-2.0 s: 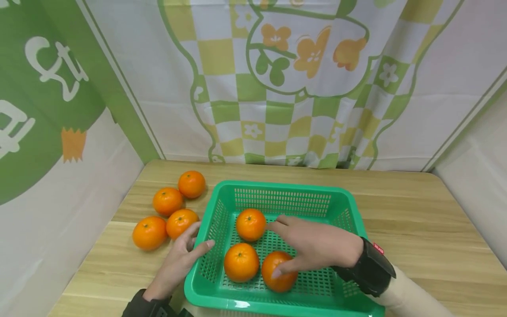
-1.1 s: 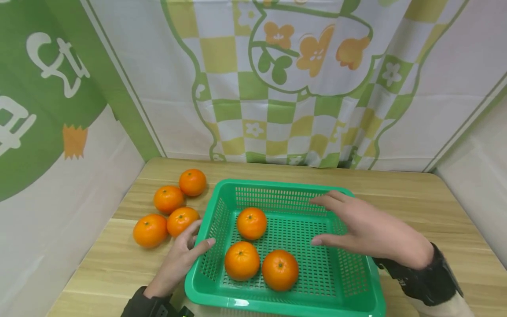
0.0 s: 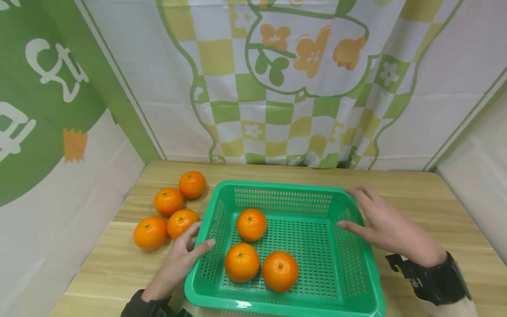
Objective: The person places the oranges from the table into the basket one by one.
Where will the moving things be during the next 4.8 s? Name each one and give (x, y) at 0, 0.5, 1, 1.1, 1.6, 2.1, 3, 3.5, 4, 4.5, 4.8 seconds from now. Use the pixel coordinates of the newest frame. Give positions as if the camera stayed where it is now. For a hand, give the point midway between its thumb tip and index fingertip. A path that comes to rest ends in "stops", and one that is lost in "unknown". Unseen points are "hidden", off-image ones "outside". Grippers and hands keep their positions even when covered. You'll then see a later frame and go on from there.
left hand: (206, 227) (199, 220) (184, 215) (181, 215) (166, 218) (159, 222) (163, 227) stops

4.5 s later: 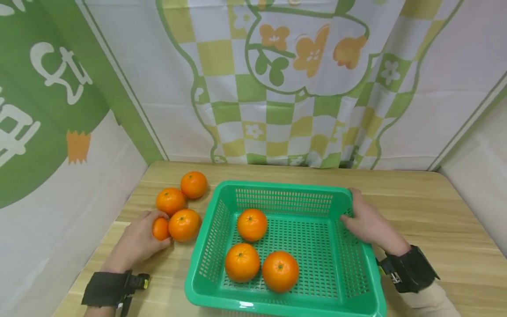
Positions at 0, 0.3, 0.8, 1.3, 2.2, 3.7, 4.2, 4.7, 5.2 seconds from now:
orange: (156, 230) (157, 230) (149, 229) (145, 224) (161, 217) (229, 196) (260, 200) (278, 210) (284, 216)
left hand: (165, 228) (166, 229) (158, 226) (154, 220) (172, 210) (240, 195) (268, 203) (283, 215) (288, 222)

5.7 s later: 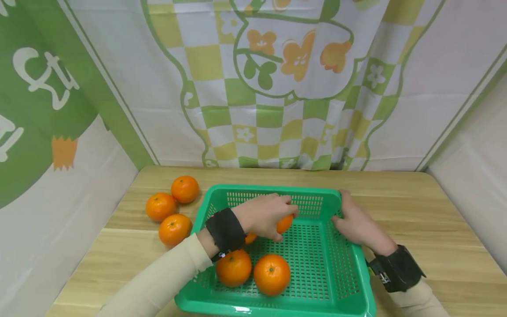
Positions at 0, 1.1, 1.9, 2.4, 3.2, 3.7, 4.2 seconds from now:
orange: (280, 220) (279, 230) (278, 230) stops
left hand: (282, 228) (280, 239) (281, 240) (280, 233) (265, 213) (242, 204) (211, 198)

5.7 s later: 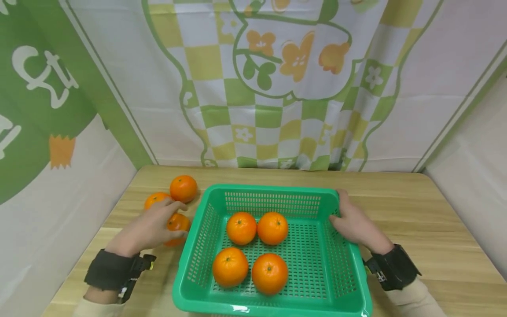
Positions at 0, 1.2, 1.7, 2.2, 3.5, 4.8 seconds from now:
orange: (174, 230) (178, 227) (179, 226) (180, 226) (178, 226) (172, 218)

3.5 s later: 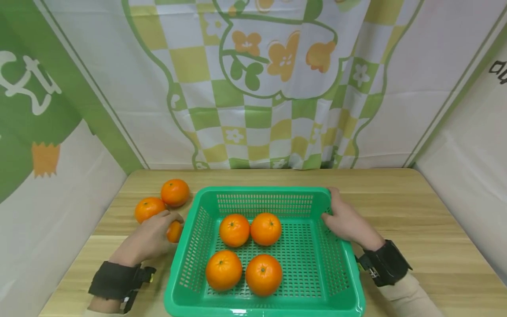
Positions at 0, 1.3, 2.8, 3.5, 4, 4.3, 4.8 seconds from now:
orange: (170, 232) (163, 223) (173, 215) (190, 211) (204, 212) (211, 215) (223, 222)
left hand: (180, 233) (173, 221) (186, 215) (203, 211) (216, 212) (223, 217) (234, 225)

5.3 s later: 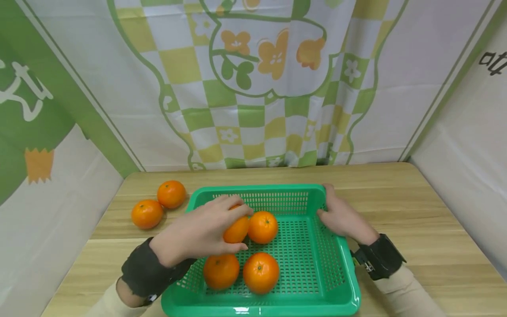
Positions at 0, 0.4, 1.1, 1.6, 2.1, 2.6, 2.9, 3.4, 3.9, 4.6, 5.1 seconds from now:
orange: (233, 227) (244, 233) (259, 240) (267, 245) (277, 247) (290, 256) (297, 260) (303, 267) (305, 273) hidden hidden
left hand: (243, 230) (254, 236) (264, 247) (273, 252) (282, 253) (292, 262) (297, 267) (304, 275) (304, 285) stops

